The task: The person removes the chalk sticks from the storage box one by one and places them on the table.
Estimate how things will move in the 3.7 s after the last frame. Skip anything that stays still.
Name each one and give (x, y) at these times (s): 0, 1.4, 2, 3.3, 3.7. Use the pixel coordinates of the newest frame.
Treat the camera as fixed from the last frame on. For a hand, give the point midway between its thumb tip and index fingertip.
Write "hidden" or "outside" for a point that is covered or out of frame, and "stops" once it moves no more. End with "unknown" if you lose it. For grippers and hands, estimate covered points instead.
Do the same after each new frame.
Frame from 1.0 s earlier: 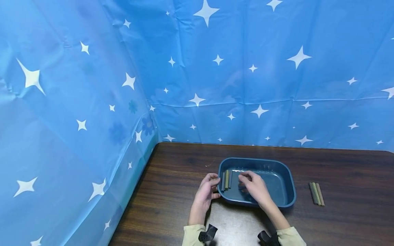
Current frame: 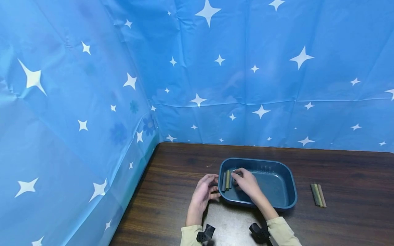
yellow-green chalk stick: (228, 180) (228, 180) (232, 177) (251, 173) (262, 171)
right hand: (226, 169) (220, 174) (227, 169) (244, 164) (254, 163)

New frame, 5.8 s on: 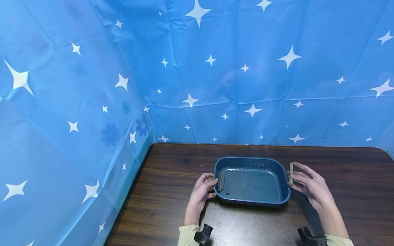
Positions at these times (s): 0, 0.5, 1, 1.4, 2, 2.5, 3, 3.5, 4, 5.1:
yellow-green chalk stick: (291, 174) (303, 177) (317, 182) (322, 186) (320, 190) (317, 190) stops
right hand: (281, 165) (292, 169) (303, 175) (307, 178) (308, 182) (308, 182) (309, 183) (308, 177) (297, 169) (269, 172)

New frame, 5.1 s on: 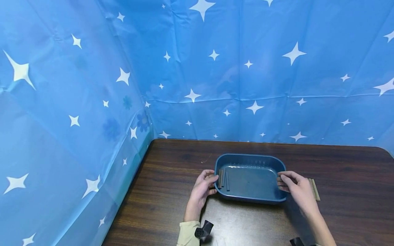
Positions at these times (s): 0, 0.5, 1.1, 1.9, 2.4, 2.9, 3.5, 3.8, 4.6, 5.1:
right hand: (270, 170) (255, 171) (243, 170) (225, 170) (218, 169) (216, 167) stops

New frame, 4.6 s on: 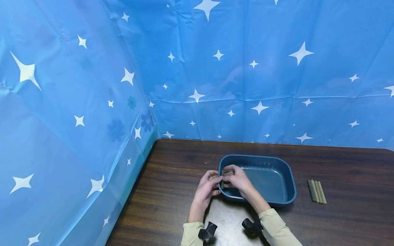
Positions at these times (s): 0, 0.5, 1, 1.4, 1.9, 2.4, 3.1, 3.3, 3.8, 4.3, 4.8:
dark gray chalk stick: (223, 177) (224, 177) (230, 175) (241, 173) (253, 172) (271, 170) (294, 170) (300, 170) (320, 174) (328, 186) (327, 188)
right hand: (217, 170) (218, 169) (224, 166) (234, 164) (245, 162) (261, 160) (284, 161) (290, 162) (305, 165) (314, 176) (315, 178)

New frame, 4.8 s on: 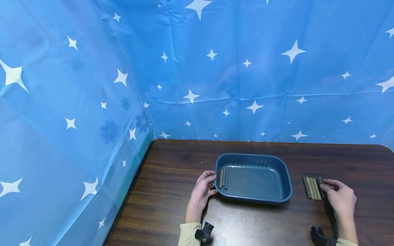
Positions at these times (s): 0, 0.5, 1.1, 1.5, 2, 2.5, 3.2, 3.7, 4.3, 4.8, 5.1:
right hand: (310, 177) (309, 178) (320, 175) (322, 167) (292, 157) (248, 162) (229, 168) (223, 169) (218, 170) stops

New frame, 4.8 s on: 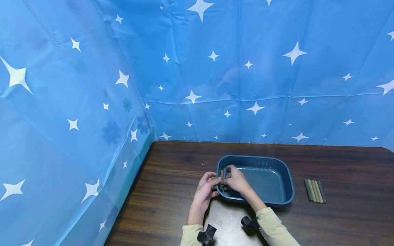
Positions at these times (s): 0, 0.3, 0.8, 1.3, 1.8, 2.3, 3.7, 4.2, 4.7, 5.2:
blue-gray chalk stick: (225, 178) (225, 178) (227, 174) (249, 167) (272, 166) (283, 167) (325, 188) (327, 191) stops
right hand: (218, 171) (218, 170) (221, 166) (243, 159) (263, 160) (273, 162) (314, 181) (317, 183) stops

